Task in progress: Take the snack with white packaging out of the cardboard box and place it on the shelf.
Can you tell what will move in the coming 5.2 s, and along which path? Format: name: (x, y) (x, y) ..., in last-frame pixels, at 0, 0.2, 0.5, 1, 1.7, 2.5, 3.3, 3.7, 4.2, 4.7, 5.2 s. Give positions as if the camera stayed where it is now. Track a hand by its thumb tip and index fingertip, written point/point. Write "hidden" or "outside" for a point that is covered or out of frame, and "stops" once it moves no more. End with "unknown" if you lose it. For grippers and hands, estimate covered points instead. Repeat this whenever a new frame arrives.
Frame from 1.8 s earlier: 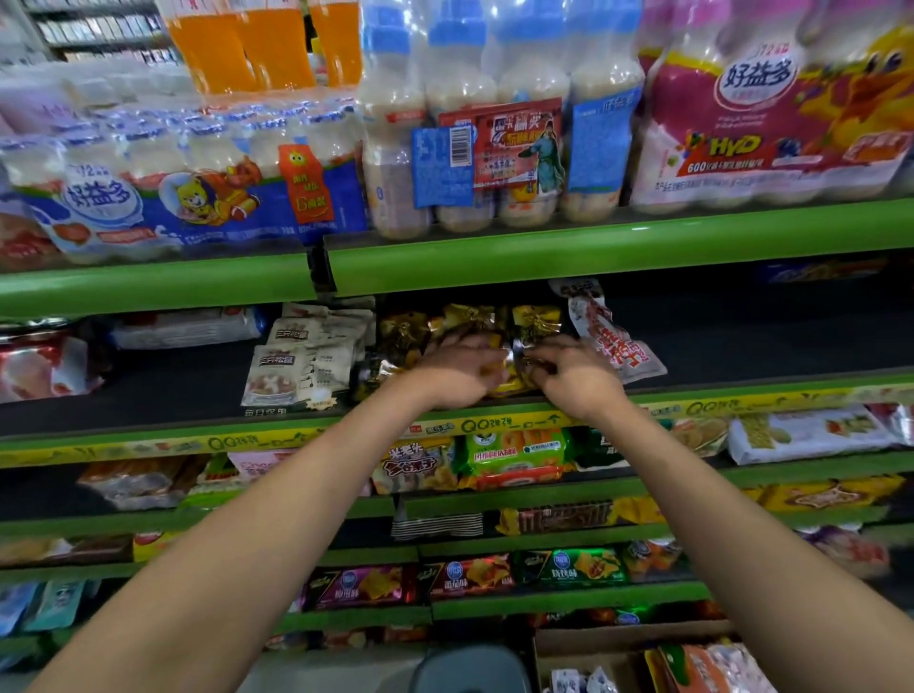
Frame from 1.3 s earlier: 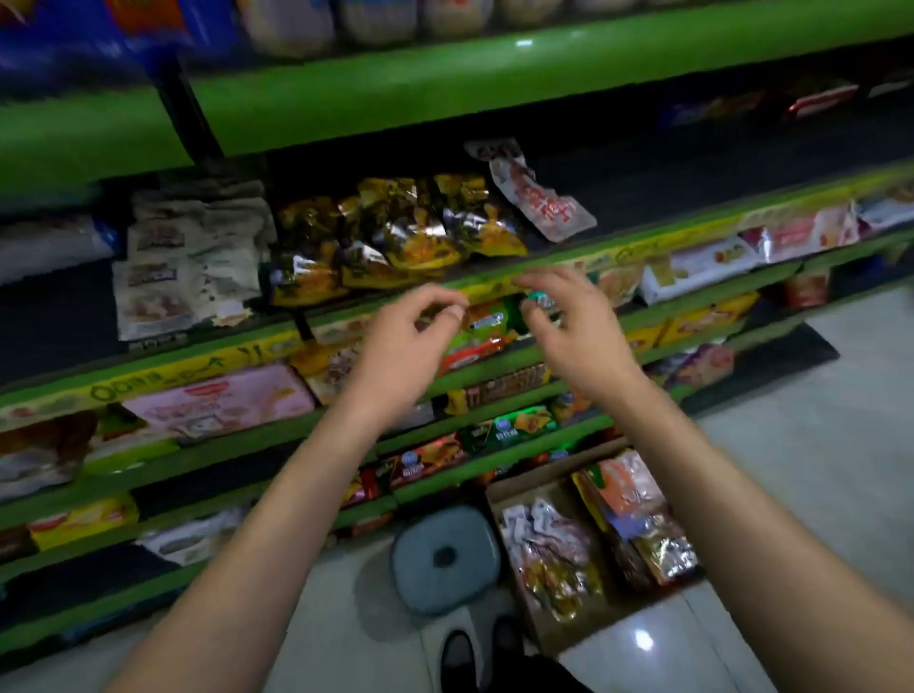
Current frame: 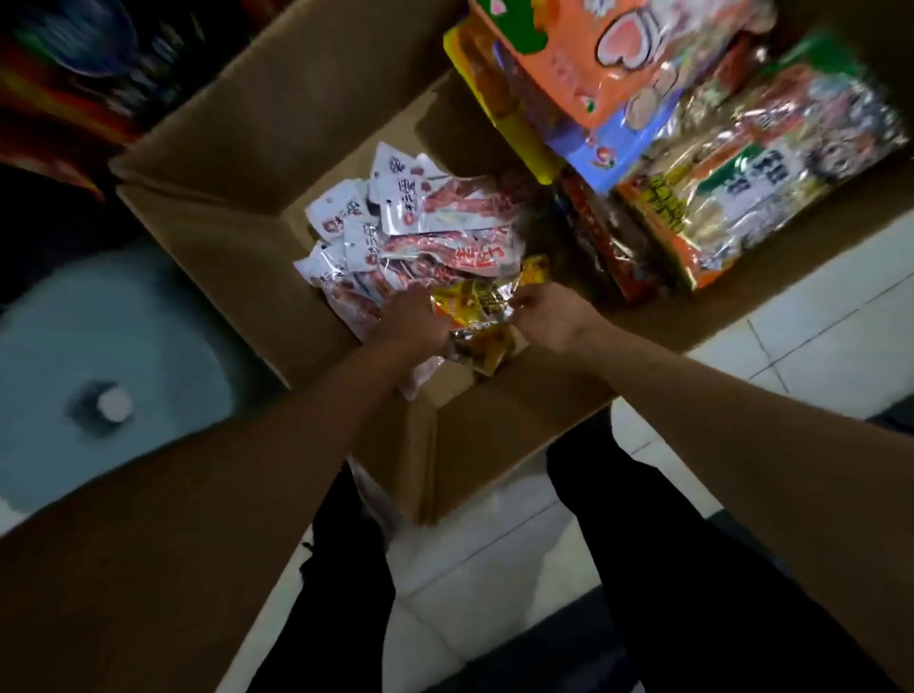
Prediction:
yellow snack packet: (483, 307) (485, 314) (490, 334) (457, 318) (470, 361) hidden (455, 422) (475, 396) hidden hidden hidden
white and red snack packet: hidden hidden hidden (336, 275) (349, 292) hidden (364, 324) (343, 307) hidden hidden hidden
white and red snack packet: hidden hidden hidden hidden hidden hidden (384, 283) (375, 249) hidden hidden hidden
left hand: (451, 320)/(426, 304) (462, 300)/(421, 275) (454, 325)/(462, 325) (403, 266)/(343, 261) (438, 253)/(385, 283) unknown
right hand: (515, 313)/(511, 312) (508, 311)/(503, 310) (496, 290)/(504, 251) (421, 275)/(448, 248) (435, 310)/(439, 277) unknown

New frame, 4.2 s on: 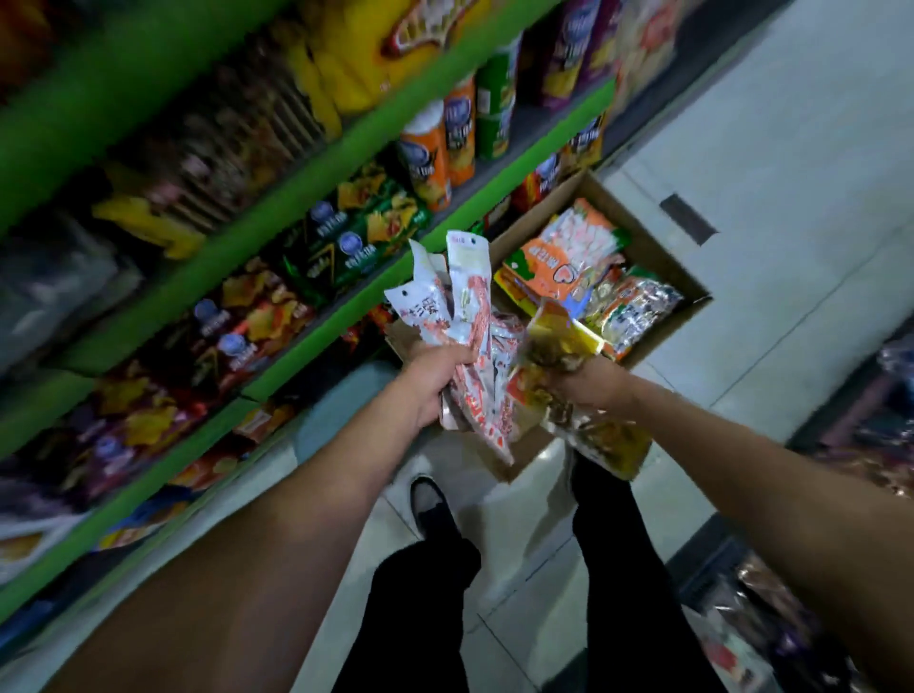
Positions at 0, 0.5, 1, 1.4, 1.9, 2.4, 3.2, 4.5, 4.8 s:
yellow snack packet: (593, 426) (621, 485) hidden hidden hidden hidden hidden hidden hidden
yellow snack packet: (554, 350) (610, 175) hidden hidden hidden hidden hidden hidden hidden
white and red snack packet: (457, 364) (284, 297) hidden hidden hidden hidden hidden hidden hidden
white and red snack packet: (474, 307) (419, 74) hidden hidden hidden hidden hidden hidden hidden
white and red snack packet: (428, 279) outside hidden hidden hidden hidden hidden hidden hidden
left hand: (475, 366)/(476, 354) (372, 302)/(358, 248) unknown
right hand: (537, 382)/(546, 382) (460, 321)/(542, 353) unknown

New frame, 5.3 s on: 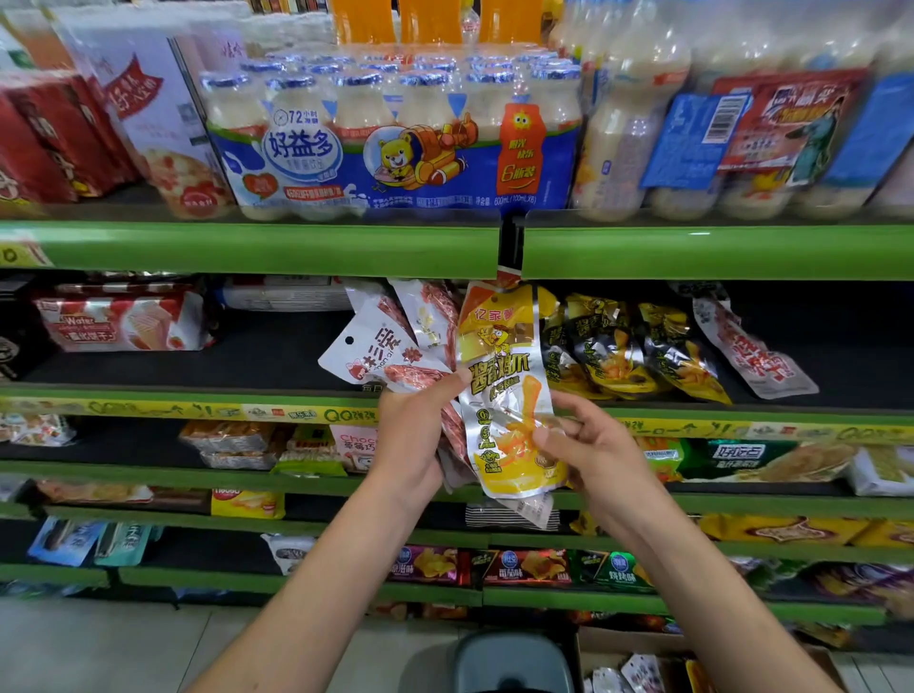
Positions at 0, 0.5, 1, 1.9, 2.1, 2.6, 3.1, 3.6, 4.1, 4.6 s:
yellow snack packet: (510, 391) (509, 392) (506, 394) (543, 410) (561, 411) (671, 405) (597, 402) (546, 348) (539, 347) hidden
yellow snack packet: hidden hidden hidden (483, 348) (464, 350) (464, 353) (453, 357) (447, 352) (468, 352) (530, 372)
white and red snack packet: (414, 386) (414, 384) (410, 384) (419, 411) (405, 406) (399, 404) (397, 411) (392, 408) (415, 414) (452, 420)
white and red snack packet: (433, 326) (433, 325) (431, 327) (425, 333) (402, 330) (396, 330) (379, 331) (374, 332) (403, 337) (460, 340)
white and red snack packet: (368, 300) (372, 302) (367, 303) (357, 306) (333, 307) (328, 303) (310, 312) (300, 309) (323, 310) (388, 302)
left hand: (471, 377)/(464, 365) (473, 378)/(463, 362) (469, 377)/(460, 360) (453, 375)/(449, 377) (431, 363)/(426, 364) (429, 366)/(421, 360) (413, 364)/(428, 374) (410, 365)/(429, 373) (431, 365)/(443, 372) (479, 369)/(482, 373)
right hand: (528, 435)/(529, 396) (529, 466)/(529, 406) (525, 463)/(522, 417) (554, 413)/(537, 405) (573, 409)/(554, 412) (613, 423)/(619, 432) (619, 378)/(605, 417) (554, 307)/(560, 327) (544, 364)/(544, 344) (540, 356)/(552, 387)

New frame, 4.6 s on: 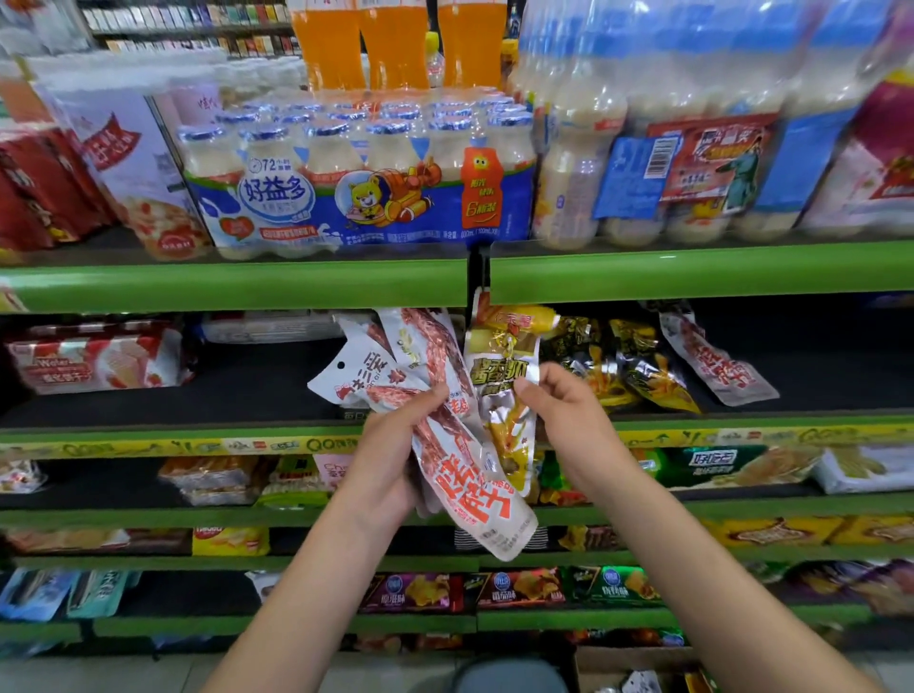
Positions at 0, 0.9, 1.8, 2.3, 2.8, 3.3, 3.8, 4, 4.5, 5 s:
yellow snack packet: (504, 393) (562, 447) (680, 441) (669, 437) (616, 395) (590, 360) (606, 354) stops
white and red snack packet: (431, 443) (445, 439) (441, 445) (446, 449) (443, 449) (445, 454) (469, 461) (491, 469) (544, 509) (557, 544)
white and red snack packet: (436, 364) (465, 369) (460, 369) (460, 370) (457, 370) (460, 374) (497, 399) (530, 403) (596, 426) (572, 470)
white and red snack packet: (364, 332) (403, 324) (394, 325) (398, 327) (394, 326) (397, 327) (429, 332) (454, 327) (525, 349) (503, 361)
left hand: (455, 392)/(459, 396) (478, 396)/(476, 395) (470, 402)/(465, 394) (476, 402)/(468, 394) (473, 402)/(468, 396) (474, 405)/(469, 403) (503, 421)/(498, 406) (522, 430)/(527, 415) (581, 454)/(569, 439) (569, 462)/(562, 455)
right hand: (514, 376)/(527, 406) (581, 424)/(581, 449) (607, 437)/(580, 437) (608, 422)/(587, 437) (647, 363)/(649, 400) (599, 349)/(612, 331) (554, 395)/(548, 377) (534, 430)/(535, 417) (591, 466)/(633, 396) (602, 521)/(565, 455)

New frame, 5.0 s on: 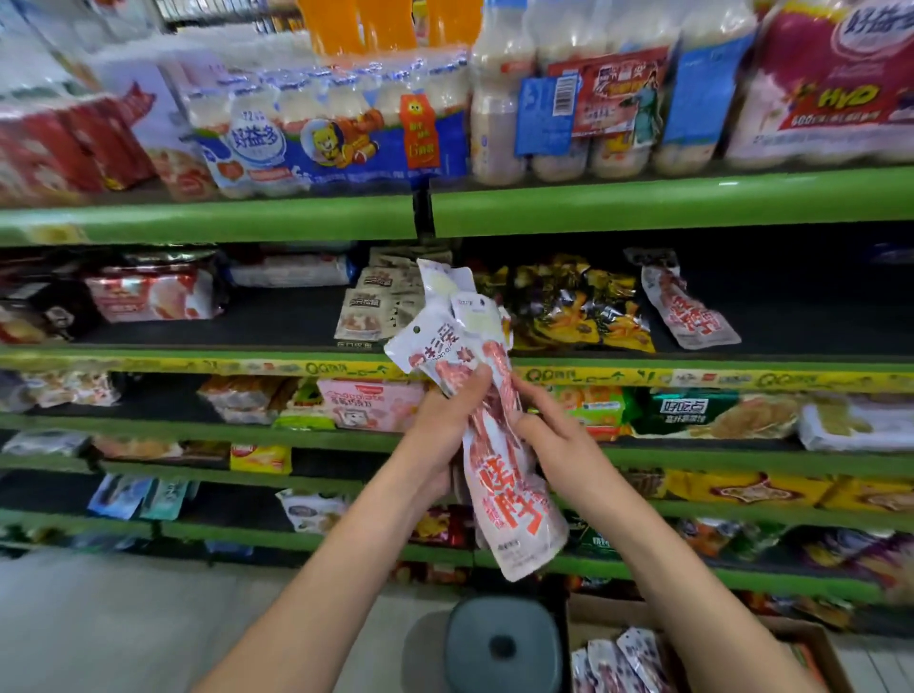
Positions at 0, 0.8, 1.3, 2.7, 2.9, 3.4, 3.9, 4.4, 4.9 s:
white and red snack packet: (483, 440) (565, 453) (641, 485) (696, 409) (650, 384) (610, 364) (599, 368) (608, 371) (660, 330)
white and red snack packet: (497, 379) (476, 485) (566, 451) (615, 399) (586, 380) (559, 365) (549, 366) (556, 363) (595, 350)
white and red snack packet: (446, 286) (435, 337) (516, 286) (543, 268) (520, 259) (510, 251) (494, 257) (493, 258) hidden
left hand: (491, 369)/(501, 374) (495, 466)/(498, 435) (608, 415)/(584, 380) (641, 356)/(626, 338) (605, 338)/(596, 323) (581, 320)/(567, 304) (569, 325)/(558, 313) (571, 328)/(564, 310) (602, 302)/(592, 293)
right hand: (504, 411)/(494, 367) (545, 477)/(551, 439) (623, 517)/(621, 472) (735, 503)/(735, 474) (699, 485)/(686, 437) (646, 460)/(636, 419) (638, 460)/(625, 412) (646, 461)/(637, 417) (679, 364)/(671, 367)

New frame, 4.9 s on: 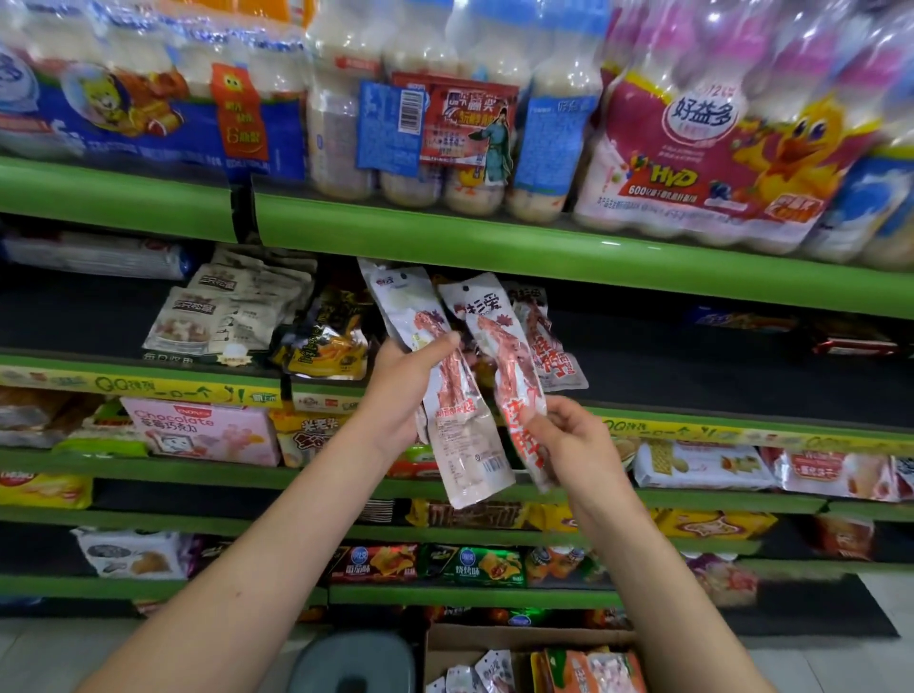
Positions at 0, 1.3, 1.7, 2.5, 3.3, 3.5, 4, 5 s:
white and red snack packet: (510, 374) (570, 322) (576, 334) (578, 348) stops
white and red snack packet: (447, 389) (414, 408) (429, 400) (456, 403) (396, 430) (384, 433) (397, 436) (420, 444)
white and red snack packet: hidden (356, 274) (372, 274) (427, 314) (489, 474) (489, 474) (497, 458) (504, 457)
left hand: (458, 338)/(451, 327) (426, 359)/(429, 356) (443, 352)/(440, 341) (476, 344)/(475, 351) (364, 395)/(413, 405) (385, 411)/(406, 419) (383, 396)/(407, 404) (401, 405)/(424, 401)
right hand: (524, 411)/(516, 413) (530, 330)/(535, 308) (532, 359)/(532, 334) (422, 470)/(467, 372) (494, 459)/(478, 433) (494, 440)/(479, 425) (498, 426)/(482, 413) (510, 422)/(491, 413)

